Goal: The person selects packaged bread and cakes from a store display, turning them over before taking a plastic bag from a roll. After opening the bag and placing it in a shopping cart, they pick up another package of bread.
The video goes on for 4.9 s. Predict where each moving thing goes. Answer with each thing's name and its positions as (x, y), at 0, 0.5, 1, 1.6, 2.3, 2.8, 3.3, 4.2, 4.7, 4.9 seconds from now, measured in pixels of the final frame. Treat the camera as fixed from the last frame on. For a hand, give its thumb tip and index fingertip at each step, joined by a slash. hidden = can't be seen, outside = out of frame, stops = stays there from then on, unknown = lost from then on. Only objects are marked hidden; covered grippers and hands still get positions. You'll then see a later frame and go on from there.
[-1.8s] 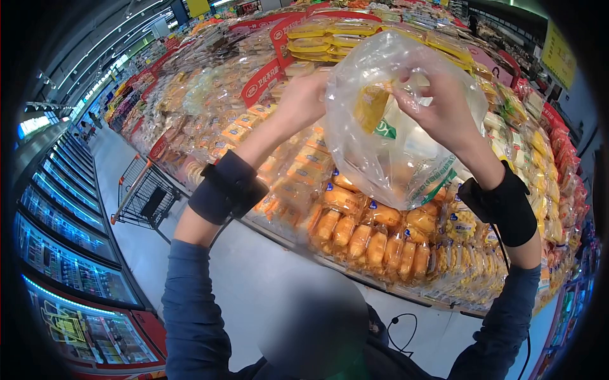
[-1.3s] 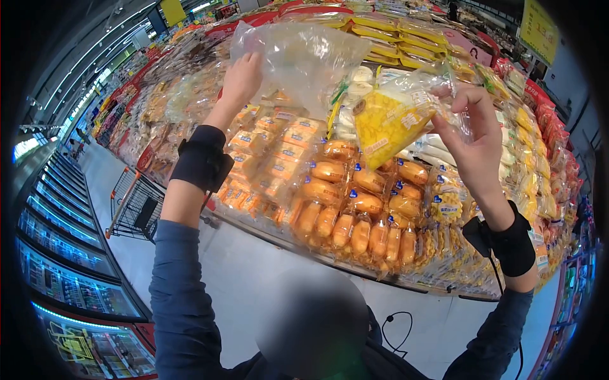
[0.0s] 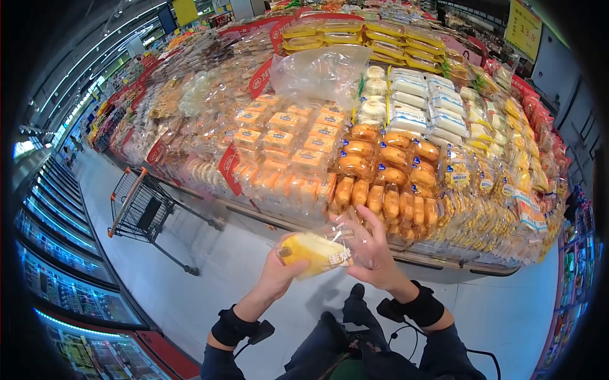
wrapped yellow triangular cake: (314, 253) (338, 283) (408, 286) (462, 283) (465, 305) (455, 289) (456, 292) (456, 272) (471, 277) (472, 280)
left hand: (307, 262)/(304, 237) (331, 290)/(324, 266) (399, 290)/(393, 268) (452, 302)/(447, 268) (441, 308)/(454, 294) (441, 300)/(440, 283) (438, 303)/(435, 285) (448, 281)/(444, 261) (448, 298)/(440, 267) (450, 302)/(443, 271)
right hand: (343, 267)/(355, 207) (362, 289)/(360, 264) (431, 289)/(428, 267) (471, 291)/(474, 271) (508, 293)/(491, 264) (481, 291)/(475, 277) (488, 290)/(480, 278) (471, 292)/(463, 281) (492, 278)/(481, 275) (497, 278)/(484, 276)

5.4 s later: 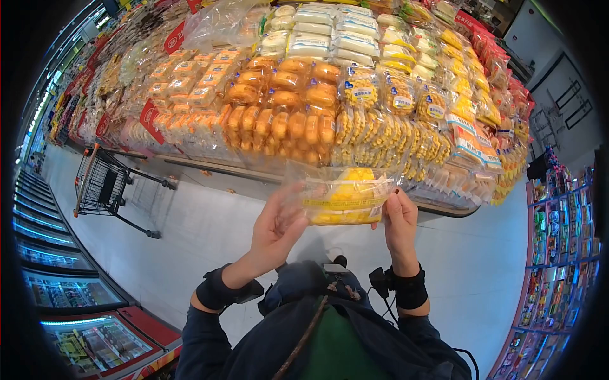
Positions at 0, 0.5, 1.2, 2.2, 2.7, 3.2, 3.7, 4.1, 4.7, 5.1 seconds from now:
wrapped yellow triangular cake: (345, 197) (344, 197) (338, 205) (339, 208) (337, 204) (336, 199) (336, 194) (336, 184) (353, 194) (360, 200)
right hand: (393, 196)/(373, 192) (390, 201)/(375, 195) (378, 218)/(376, 201) (380, 219)/(377, 203) (381, 214)/(374, 199) (380, 207)/(372, 198) (378, 202)/(373, 199) (370, 188)/(358, 187) (364, 207)/(353, 179) (356, 226)/(353, 194)

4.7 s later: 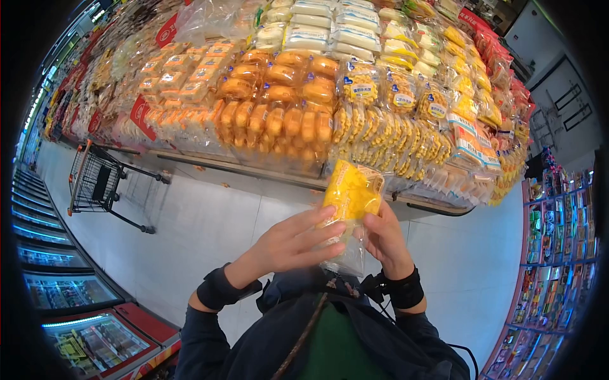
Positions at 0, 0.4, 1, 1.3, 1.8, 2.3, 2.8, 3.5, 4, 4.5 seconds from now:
wrapped yellow triangular cake: (352, 201) (359, 207) (337, 240) (331, 215) (331, 207) (334, 206) (336, 204) (341, 198) (370, 217) (392, 230)
left hand: (322, 246)/(340, 243) (314, 262)/(343, 256) (316, 224)/(316, 196) (298, 203)/(289, 180) (297, 213)/(291, 182) (300, 212)/(293, 187) (304, 212)/(298, 186) (307, 203)/(302, 182) (337, 209)/(326, 202) (368, 214)/(363, 214)
right hand: (364, 216)/(352, 184) (355, 234)/(352, 199) (353, 237)/(339, 215) (398, 213)/(353, 193) (373, 210)/(360, 187) (375, 210)/(361, 188) (374, 205)/(361, 186) (377, 204)/(367, 182) (400, 228)/(392, 202) (419, 240)/(409, 219)

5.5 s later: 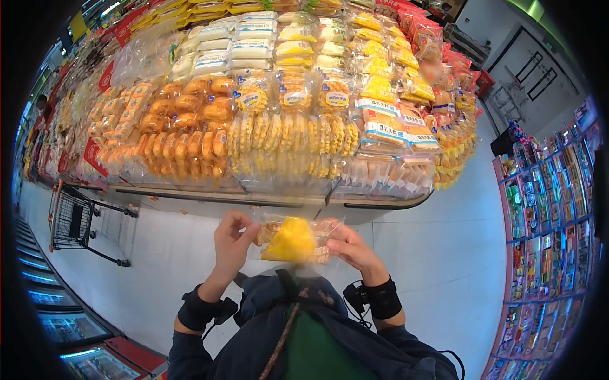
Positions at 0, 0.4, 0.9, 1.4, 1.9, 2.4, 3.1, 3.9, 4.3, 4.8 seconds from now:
wrapped yellow triangular cake: (293, 240) (294, 241) (294, 240) (296, 239) (324, 228) (359, 59) (374, 51) (372, 46) stops
left hand: (257, 225)/(250, 224) (257, 227)/(253, 225) (261, 228)/(255, 225) (260, 232)/(253, 225) (309, 245)/(331, 203) (344, 58)/(368, 26) (375, 53)/(384, 36) (379, 44)/(389, 28) (416, 95)/(430, 79) (345, 143)/(347, 123)
right hand: (327, 244)/(315, 225) (326, 243)/(315, 225) (324, 240)/(312, 221) (319, 234)/(312, 215) (346, 225)/(337, 204) (420, 133)/(406, 128) (444, 132)/(431, 130) (454, 145)/(441, 142) (447, 145)/(430, 144) (424, 154)/(407, 157)

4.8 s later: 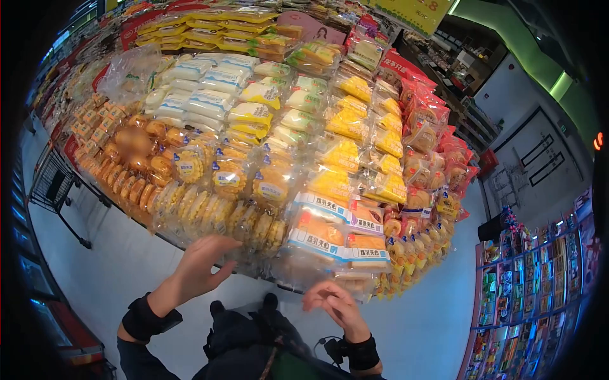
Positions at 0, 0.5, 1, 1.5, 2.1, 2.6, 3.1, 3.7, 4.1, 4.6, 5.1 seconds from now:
clear plastic bag with green logo: (130, 74) (130, 74) (130, 74) (130, 74) (130, 74) (130, 74) (114, 65) (58, 118) (42, 169) (42, 234) (38, 231)
left hand: (233, 265)/(239, 245) (131, 279)/(128, 264) (84, 277)/(81, 265) (73, 219)/(72, 207) (77, 172)/(80, 162) (67, 151)/(69, 142) (65, 151)/(66, 139) (57, 154)/(52, 134) (41, 172)/(38, 166) (33, 211)/(35, 210) (24, 202)/(27, 203)
right hand: (330, 298)/(312, 292) (214, 289)/(205, 285) (130, 259)/(127, 259) (100, 201)/(99, 200) (99, 172)/(101, 172) (107, 96)/(119, 83) (103, 60)/(104, 58) unknown

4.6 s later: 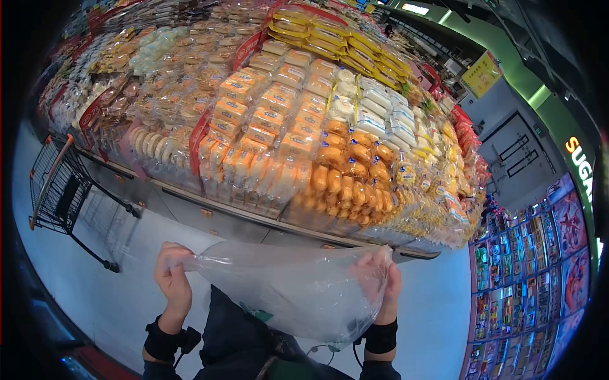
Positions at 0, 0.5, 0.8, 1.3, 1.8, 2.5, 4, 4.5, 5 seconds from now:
clear plastic bag with green logo: (290, 287) (205, 295) (166, 283) (137, 260) (158, 276) (161, 265) (158, 270) (158, 276) (152, 262)
left hand: (180, 259)/(184, 254) (103, 244)/(114, 244) (79, 234)/(90, 233) (137, 267)/(131, 264) (133, 255)/(130, 251) (137, 262)/(133, 255) (97, 220)/(101, 221) (147, 268)/(149, 254) (117, 222)/(104, 204)
right hand: (393, 256)/(378, 270) (340, 291)/(327, 293) (264, 294)/(264, 279) (137, 287)/(135, 268) (187, 271)/(189, 270) (145, 275)/(138, 258) (228, 288)/(220, 281) (164, 280)/(160, 269) (197, 279)/(199, 274)

